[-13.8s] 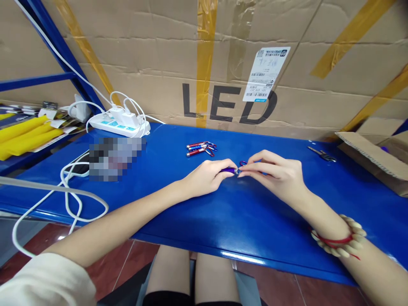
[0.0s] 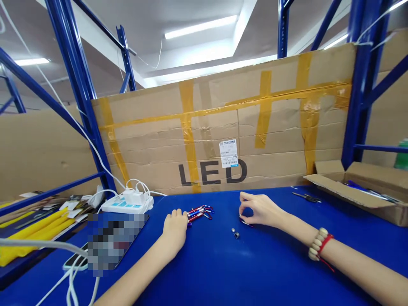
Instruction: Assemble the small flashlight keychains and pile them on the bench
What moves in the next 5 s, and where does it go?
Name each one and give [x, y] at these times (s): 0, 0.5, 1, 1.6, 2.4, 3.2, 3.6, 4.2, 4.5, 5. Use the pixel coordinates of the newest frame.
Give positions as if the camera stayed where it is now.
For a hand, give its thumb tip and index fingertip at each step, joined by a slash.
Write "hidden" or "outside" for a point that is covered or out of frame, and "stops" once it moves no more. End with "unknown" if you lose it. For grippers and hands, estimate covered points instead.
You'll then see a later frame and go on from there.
purple flashlight body: [196, 216] [213, 200] [212, 213] [195, 205] [228, 230] [221, 230] [224, 233] [218, 228] [227, 237] [223, 227]
left hand: [181, 225]/[187, 218] [213, 206]/[214, 203] [216, 214]/[217, 209] [200, 202]/[201, 200] [231, 231]/[230, 236] [227, 228]/[231, 230] [233, 235]/[238, 234] [223, 226]/[230, 227] [231, 238]/[238, 237] [225, 231]/[225, 225]
right hand: [244, 215]/[243, 216] [238, 223]/[237, 225] [240, 222]/[236, 222] [242, 220]/[240, 221] [237, 226]/[233, 223] [238, 224]/[236, 222] [237, 232]/[235, 231] [233, 240]/[229, 230] [231, 233]/[233, 236] [232, 236]/[235, 236]

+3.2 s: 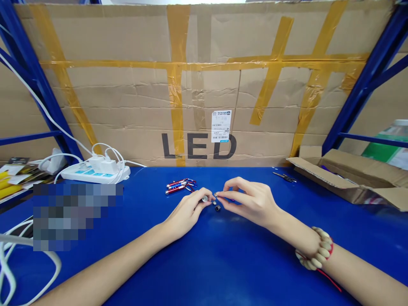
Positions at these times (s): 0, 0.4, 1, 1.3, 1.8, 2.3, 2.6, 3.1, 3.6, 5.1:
purple flashlight body: [202, 201] [205, 204] [200, 199] [208, 207] [205, 198] [204, 198] [202, 197] [199, 195] hidden [203, 206]
left hand: [209, 200]/[213, 201] [214, 206]/[220, 205] [205, 197]/[212, 199] [212, 209]/[219, 208] [207, 202]/[208, 197] [207, 202]/[208, 199] [207, 201]/[208, 199] [202, 198]/[204, 189] [202, 204]/[205, 207] [206, 209]/[207, 206]
right hand: [223, 196]/[221, 195] [220, 204]/[217, 203] [213, 210]/[211, 201] [212, 204]/[213, 207] [212, 206]/[216, 207] stops

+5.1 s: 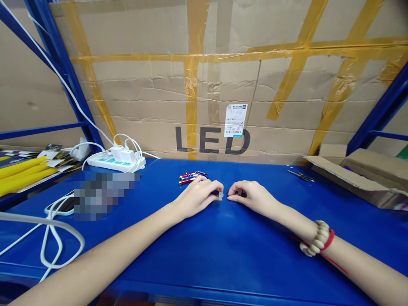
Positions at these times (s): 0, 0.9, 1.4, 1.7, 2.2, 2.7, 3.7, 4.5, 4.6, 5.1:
purple flashlight body: [217, 194] [217, 191] [215, 191] [217, 194] [201, 177] [201, 180] [209, 190] [210, 200] stops
left hand: [221, 197]/[222, 194] [225, 193]/[223, 193] [223, 193]/[223, 192] [223, 196]/[223, 195] [209, 177]/[206, 177] [208, 182]/[203, 178] [216, 195]/[209, 193] [217, 202]/[215, 201] [218, 202]/[216, 201] [219, 206]/[214, 201]
right hand: [229, 196]/[230, 197] [233, 182]/[226, 182] [229, 191]/[222, 189] [225, 195]/[222, 195] [214, 197]/[210, 191] [213, 195]/[216, 195] [217, 194]/[216, 193] [216, 199]/[220, 198] stops

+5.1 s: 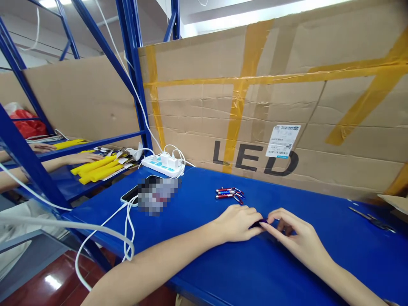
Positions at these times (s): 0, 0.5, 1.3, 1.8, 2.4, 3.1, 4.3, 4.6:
purple flashlight body: [257, 224] [255, 217] [254, 210] [252, 209] [260, 237] [257, 232] [255, 220] [257, 224]
left hand: [264, 232]/[258, 224] [260, 219]/[256, 221] [261, 215]/[258, 216] [262, 215]/[259, 214] [272, 239]/[264, 238] [265, 232]/[257, 234] [264, 228]/[257, 227] [266, 232]/[259, 227]
right hand: [264, 225]/[268, 226] [269, 224]/[264, 223] [279, 228]/[280, 225] [286, 216]/[287, 217] [279, 224]/[277, 220] [217, 185]/[225, 187] [262, 213]/[260, 218] [259, 215]/[262, 220]

